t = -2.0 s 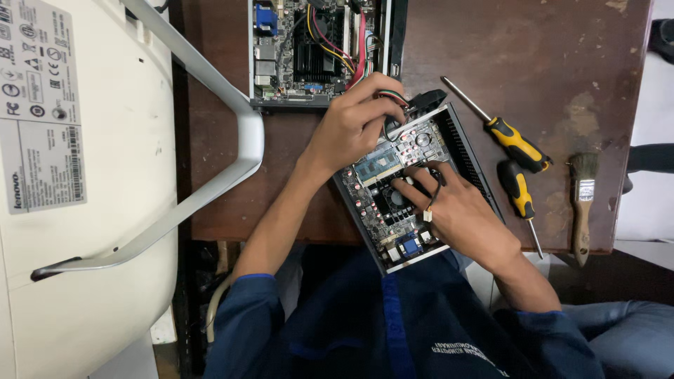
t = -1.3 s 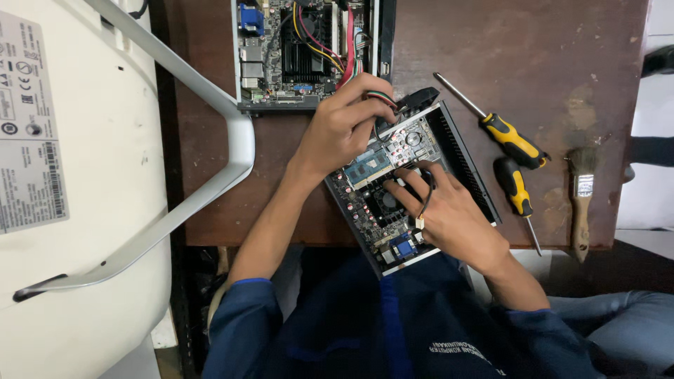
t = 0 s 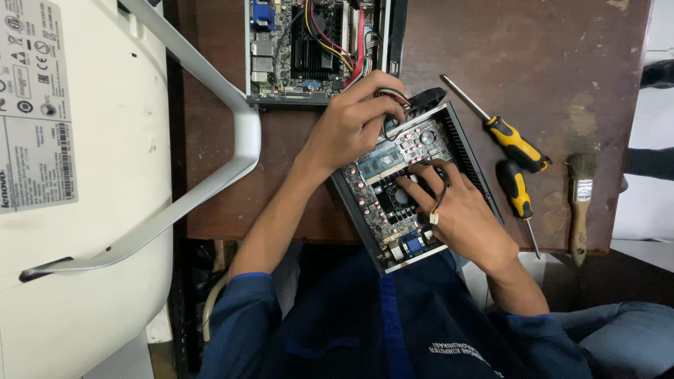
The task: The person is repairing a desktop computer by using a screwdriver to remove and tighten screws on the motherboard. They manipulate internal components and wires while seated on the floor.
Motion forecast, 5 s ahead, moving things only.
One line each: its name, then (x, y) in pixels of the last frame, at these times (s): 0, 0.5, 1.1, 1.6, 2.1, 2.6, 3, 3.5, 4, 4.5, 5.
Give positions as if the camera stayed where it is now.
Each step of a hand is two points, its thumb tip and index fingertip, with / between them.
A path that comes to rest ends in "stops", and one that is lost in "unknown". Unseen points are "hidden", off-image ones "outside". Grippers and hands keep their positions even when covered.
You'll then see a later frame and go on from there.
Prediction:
bundle of multicolored wires: (393, 95) (395, 93) (394, 92) (392, 87) (397, 87) (408, 79) (408, 79) (408, 75) stops
fan cable with white connector: (440, 200) (442, 201) (451, 202) (448, 197) (447, 195) (443, 196) (447, 198) (445, 196) (445, 199) (456, 207) (456, 207)
left hand: (390, 100)/(399, 123) (389, 97)/(399, 122) (383, 101)/(398, 119) (381, 98)/(394, 118) (404, 146)/(407, 118) (398, 143)/(414, 114) (399, 145)/(412, 115) (400, 142)/(414, 106) stops
right hand: (426, 209)/(402, 179) (425, 211)/(406, 185) (424, 213)/(402, 180) (431, 211)/(403, 181) (417, 218)/(409, 187) (416, 214)/(408, 186) (418, 215)/(409, 189) (421, 213)/(404, 182) (420, 211)/(405, 183) (476, 253)/(461, 218) (481, 253)/(472, 233)

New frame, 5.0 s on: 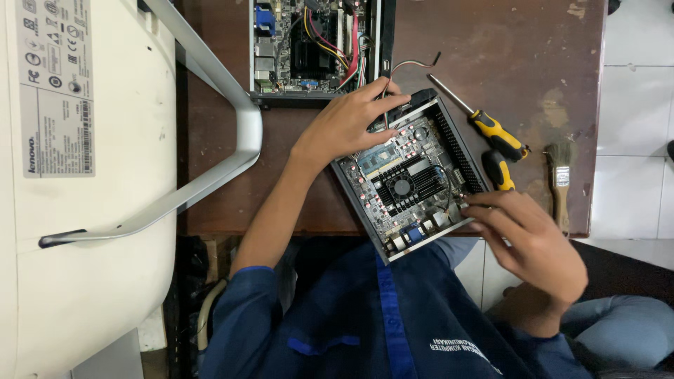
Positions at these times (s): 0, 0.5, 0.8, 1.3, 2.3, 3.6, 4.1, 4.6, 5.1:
bundle of multicolored wires: (397, 66) (398, 66) (397, 65) (409, 90) (417, 93) (415, 94) (416, 93) (427, 86) (426, 87)
left hand: (396, 132)/(406, 99) (397, 132)/(406, 96) (397, 136)/(406, 105) (392, 134)/(399, 139) (381, 135)/(387, 143) (395, 134)/(400, 127) (387, 132)/(387, 144) (383, 137)/(391, 139) (379, 140)/(389, 140)
right hand: (475, 228)/(465, 210) (483, 209)/(482, 191) (391, 227)/(398, 180) (395, 210)/(398, 179) (497, 192)/(497, 165) (531, 179)/(533, 181) (488, 197)/(484, 201) (381, 178)/(375, 182) (390, 174)/(380, 175)

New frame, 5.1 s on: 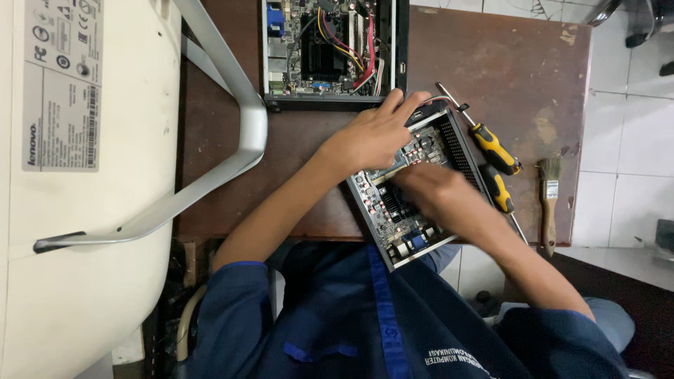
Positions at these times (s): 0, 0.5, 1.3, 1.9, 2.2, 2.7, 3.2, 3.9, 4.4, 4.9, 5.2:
bundle of multicolored wires: (435, 99) (438, 96) (438, 95) (438, 93) (438, 94) (438, 92) (437, 91) (437, 89) (433, 88) (458, 111) (469, 114)
left hand: (386, 148)/(395, 148) (390, 144)/(394, 148) (397, 139)/(396, 144) (395, 137)/(396, 141) (396, 139)/(399, 143) (396, 142)/(409, 149) (397, 142)/(409, 149) (399, 140)/(407, 150) (406, 136)/(425, 143) (440, 161)/(453, 142) (450, 160)/(465, 148)
right hand: (400, 183)/(391, 183) (368, 181)/(365, 180) (362, 185)/(361, 181) (367, 185)/(365, 178) (368, 187)/(366, 181) (359, 184)/(360, 185) (353, 176)/(354, 178) (353, 176)/(353, 176) (359, 181)/(355, 179) (452, 156)/(474, 155) (445, 151)/(462, 150)

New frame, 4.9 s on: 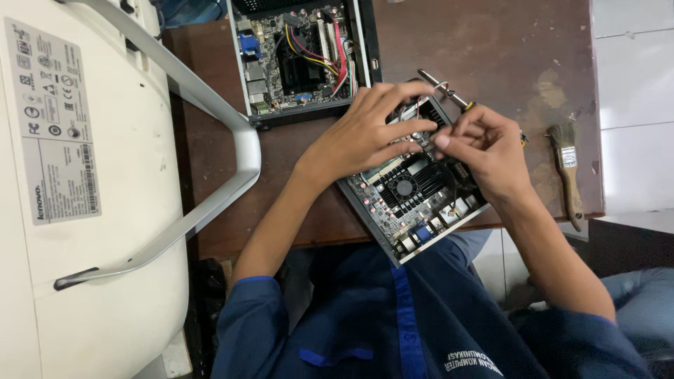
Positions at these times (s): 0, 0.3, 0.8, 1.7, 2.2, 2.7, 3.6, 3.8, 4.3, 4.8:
large yellow and black screwdriver: (469, 107) (469, 107) (469, 107) (518, 113) (605, 157) (557, 168) (547, 164) (544, 162) (498, 165) (425, 152)
left hand: (422, 150)/(431, 128) (431, 147)/(443, 132) (417, 123)/(430, 118) (396, 98)/(400, 93) (414, 127)/(416, 117) (429, 144)/(431, 134) (431, 152)/(437, 137) (432, 150)/(441, 126) (374, 128)/(386, 114) (373, 137)/(383, 120)
right hand: (437, 142)/(459, 137) (435, 138)/(452, 134) (449, 130)/(455, 119) (528, 127)/(544, 112) (646, 184)/outside (590, 192)/(611, 162) (591, 183)/(594, 153) (582, 181)/(588, 152) (544, 171)/(542, 144) (445, 157)/(450, 128)

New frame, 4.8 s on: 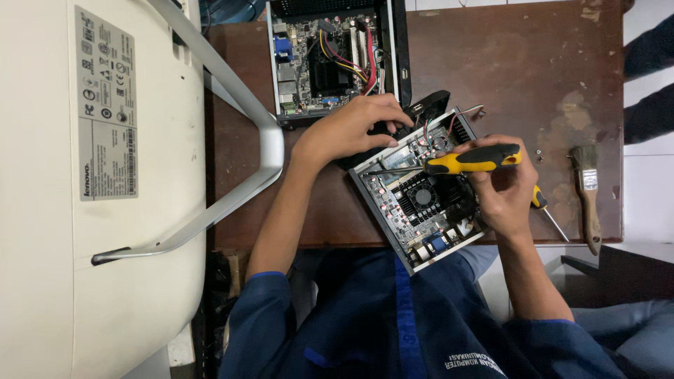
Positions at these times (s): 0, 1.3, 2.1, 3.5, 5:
large yellow and black screwdriver: (451, 163) (415, 167) (403, 166) (414, 170) (398, 179)
left hand: (397, 145)/(408, 129) (398, 148)/(408, 130) (390, 197)/(408, 139) (415, 187)/(434, 180) (416, 201)/(428, 177)
right hand: (470, 170)/(476, 142) (409, 182)/(413, 148) (391, 185)/(393, 147) (393, 171)/(403, 145) (376, 192)/(396, 159)

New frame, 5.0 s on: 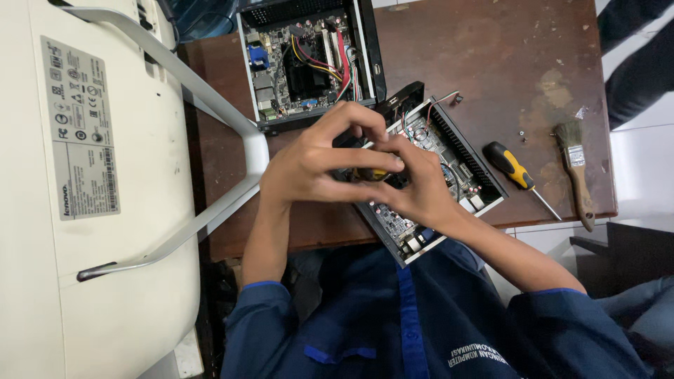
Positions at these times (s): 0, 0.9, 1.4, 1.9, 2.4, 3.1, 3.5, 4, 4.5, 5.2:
large yellow and black screwdriver: (373, 172) (376, 161) (379, 155) (380, 157) (380, 161) (378, 152) (365, 138) (374, 146) (363, 151) (352, 146)
left hand: (390, 192)/(398, 166) (388, 179)/(397, 162) (392, 179)/(394, 168) (388, 179)/(394, 172) (389, 180)/(395, 178) (391, 170)/(390, 165) (380, 173)/(376, 151) (376, 167)/(375, 155) (376, 176)/(362, 156) (352, 151)/(350, 142)
right hand: (357, 187)/(373, 153) (367, 175)/(380, 151) (364, 177)/(379, 152) (369, 182)/(377, 175) (365, 191)/(369, 179) (364, 192)/(364, 160) (364, 195)/(372, 166) (403, 165)/(388, 141) (358, 167)/(349, 134) (350, 156)/(337, 117)

